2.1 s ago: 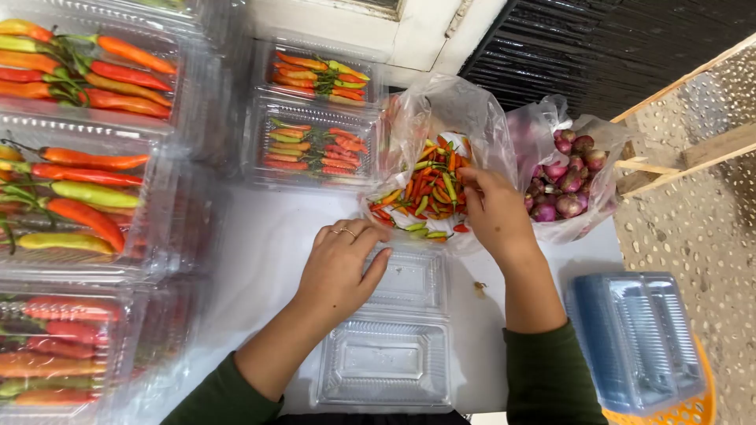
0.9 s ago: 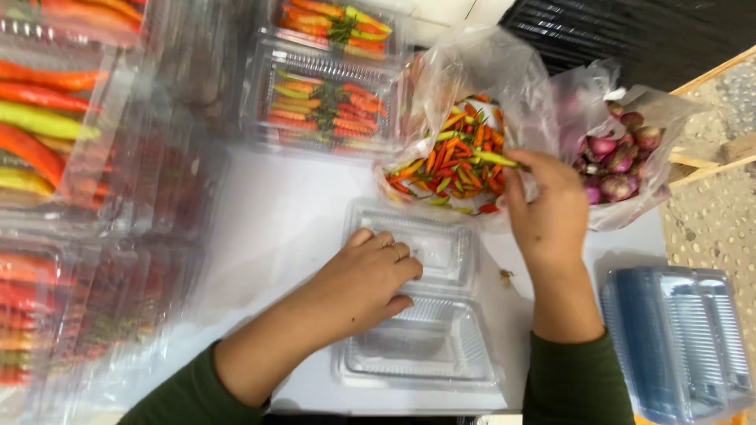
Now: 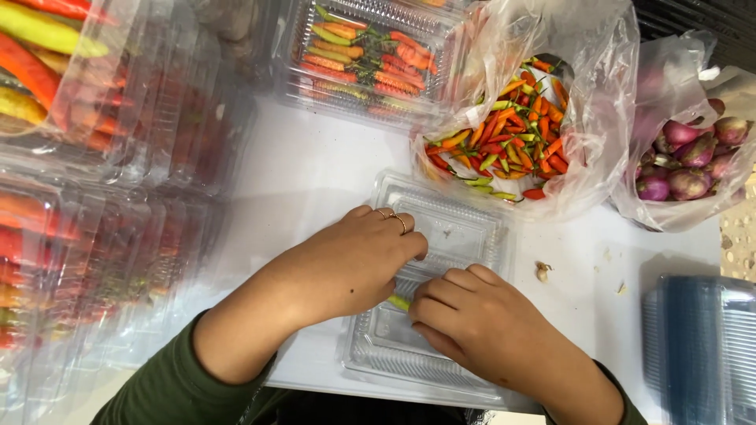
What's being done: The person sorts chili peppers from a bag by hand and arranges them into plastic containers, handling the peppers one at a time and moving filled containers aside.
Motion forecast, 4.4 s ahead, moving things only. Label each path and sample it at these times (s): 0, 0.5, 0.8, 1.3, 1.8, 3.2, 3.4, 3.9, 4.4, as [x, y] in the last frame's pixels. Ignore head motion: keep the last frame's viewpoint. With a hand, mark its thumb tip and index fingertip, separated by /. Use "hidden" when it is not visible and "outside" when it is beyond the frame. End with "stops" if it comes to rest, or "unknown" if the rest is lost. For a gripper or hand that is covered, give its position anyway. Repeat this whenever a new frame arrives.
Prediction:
light green chili pepper: [399, 302] [400, 292] [401, 286] [414, 290] stops
left hand: [380, 277]/[403, 269] [412, 278]/[427, 264] [409, 301]/[438, 262] [407, 283]/[436, 264] [407, 286]/[441, 260] [401, 262]/[432, 253] stops
right hand: [417, 323]/[425, 321] [423, 299]/[432, 297] [426, 303]/[436, 297] [552, 172]/[574, 123] [543, 165]/[541, 135] [418, 329]/[430, 308] [423, 299]/[441, 298] [509, 206]/[506, 198] [548, 188]/[553, 139]

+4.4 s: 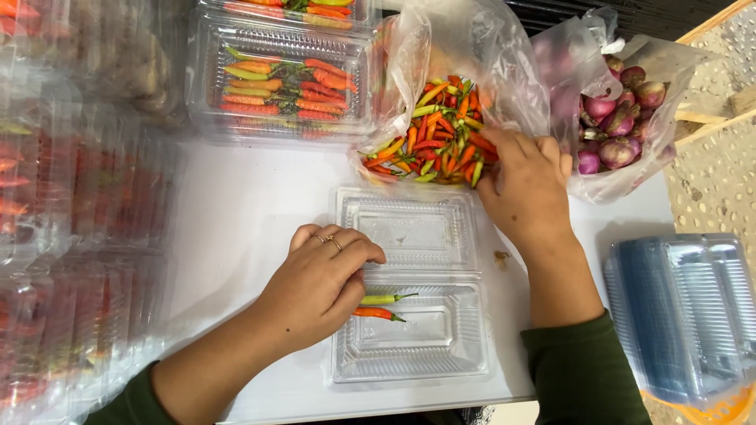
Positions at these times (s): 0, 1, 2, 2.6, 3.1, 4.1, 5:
red chili pepper: hidden [476, 151] [384, 322] [375, 324] stops
plump red-orange chili pepper: hidden hidden hidden hidden [469, 170] [373, 337] [367, 337]
left hand: [351, 275]/[379, 266] [366, 286]/[383, 270] [358, 267]/[381, 264] [366, 295]/[386, 271] stops
right hand: [487, 178]/[483, 131] [468, 172]/[473, 137] [400, 331]/[402, 319] [440, 225]/[439, 219] [472, 184]/[462, 155] [387, 329]/[394, 315] [490, 188]/[468, 143]

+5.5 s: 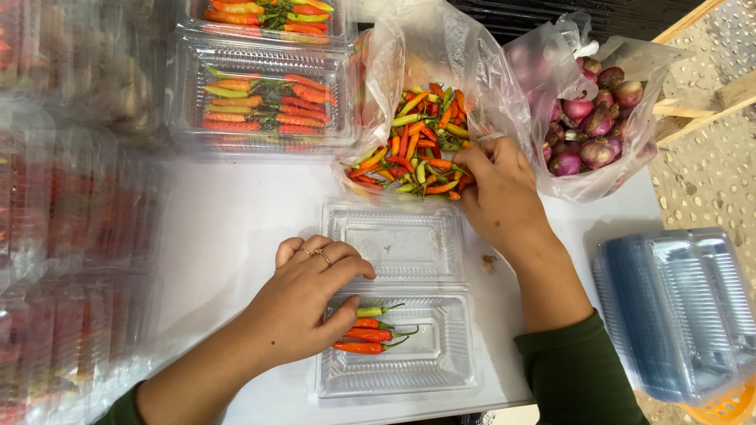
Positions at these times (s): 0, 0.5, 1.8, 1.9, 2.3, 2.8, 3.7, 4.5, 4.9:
red chili pepper: [369, 335] [369, 335] [369, 335] [369, 335] [369, 335] [369, 335] [360, 334] [349, 341] [359, 330]
yellow chili pepper: hidden [474, 163] [412, 285] [356, 353] [365, 370] [350, 368] [360, 371] stops
left hand: [352, 300]/[370, 282] [351, 300]/[369, 282] [347, 294]/[370, 276] [339, 287]/[370, 273] [344, 290]/[369, 276] stops
right hand: [471, 188]/[457, 157] [484, 175]/[473, 148] [411, 306]/[404, 295] [355, 365]/[342, 343] [374, 360]/[367, 343] [365, 372]/[376, 337] [375, 339]/[369, 331] [358, 345]/[360, 338] [367, 319]/[373, 319]

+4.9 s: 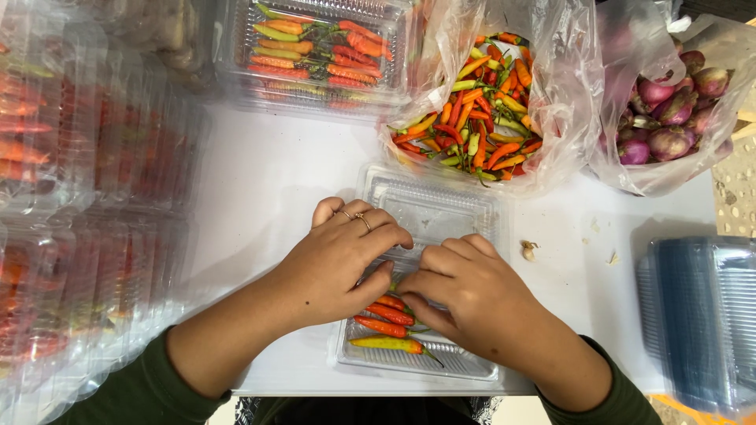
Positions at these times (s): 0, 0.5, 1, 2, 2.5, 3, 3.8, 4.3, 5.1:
yellow-orange chili pepper: hidden hidden [509, 155] [414, 291] [400, 295] [392, 292] stops
left hand: [385, 266]/[405, 250] [386, 267]/[405, 255] [382, 302]/[379, 296] [378, 295]/[374, 293] [380, 285]/[387, 281] [378, 283]/[385, 277] [379, 282]/[387, 277] [381, 279]/[383, 277] [373, 249]/[391, 239]
right hand: [402, 293]/[409, 294] [527, 171]/[512, 151] [518, 167]/[521, 151] [433, 304]/[444, 297] [415, 314]/[423, 305] [415, 310]/[394, 296] [440, 313]/[410, 306] [428, 291]/[412, 300] [486, 178]/[487, 160]

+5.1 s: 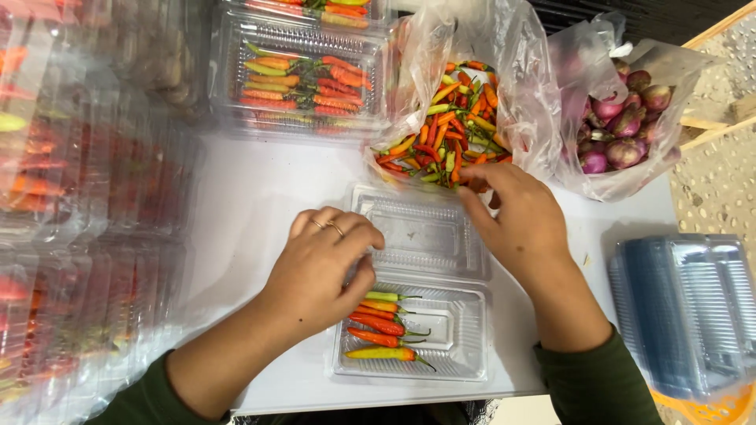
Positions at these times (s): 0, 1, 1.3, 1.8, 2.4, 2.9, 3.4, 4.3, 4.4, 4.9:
curved orange chili pepper: hidden hidden hidden hidden hidden hidden [469, 147] [434, 319] [433, 318] [441, 317]
left hand: [363, 262]/[379, 251] [379, 281]/[389, 276] [378, 284]/[388, 279] [378, 297]/[392, 290] [393, 309]/[397, 304] [368, 256]/[375, 253] [375, 265]/[378, 265] [380, 276]/[388, 275] stops
right hand: [463, 191]/[462, 175] [435, 314]/[424, 315] [427, 318]/[412, 319] [430, 298]/[423, 288] [433, 310]/[440, 284] [469, 126]/[460, 102] [480, 157]/[486, 141] [436, 328]/[434, 308] [436, 325]/[437, 309] [442, 295]/[458, 286]

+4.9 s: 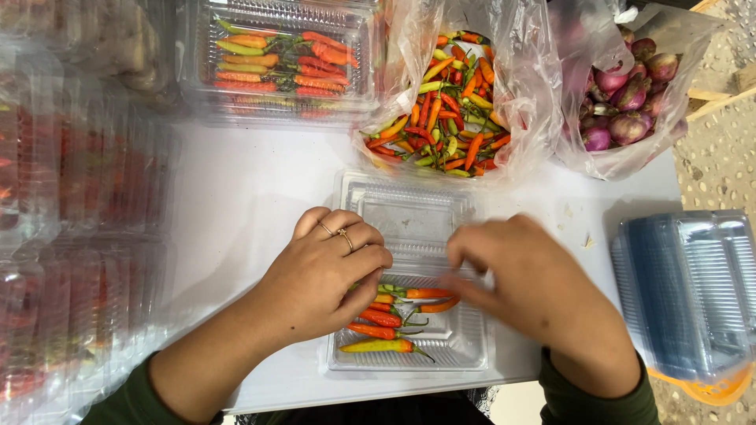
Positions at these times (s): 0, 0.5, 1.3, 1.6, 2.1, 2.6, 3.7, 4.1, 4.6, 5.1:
slender red chili pepper: hidden hidden hidden [438, 126] [461, 170] [414, 255] [452, 323] stops
slender orange chili pepper: hidden hidden hidden hidden hidden hidden [471, 186] [467, 192] [511, 261] [414, 296]
left hand: [376, 270]/[384, 268] [366, 247]/[375, 239] [365, 248]/[372, 245] [365, 248]/[372, 246] [370, 251]/[378, 228] [391, 264]/[395, 252] [435, 337]/[436, 316] [408, 317]/[441, 296] [431, 305]/[422, 293] [415, 286]/[412, 273]
right hand: [441, 285]/[458, 276] [477, 119]/[470, 107] [465, 130]/[421, 116] [439, 144]/[417, 118] [466, 178]/[457, 165] [419, 266]/[405, 249] [476, 196]/[481, 170] [472, 204]/[477, 175] [512, 266]/[514, 215] [453, 348]/[436, 308]

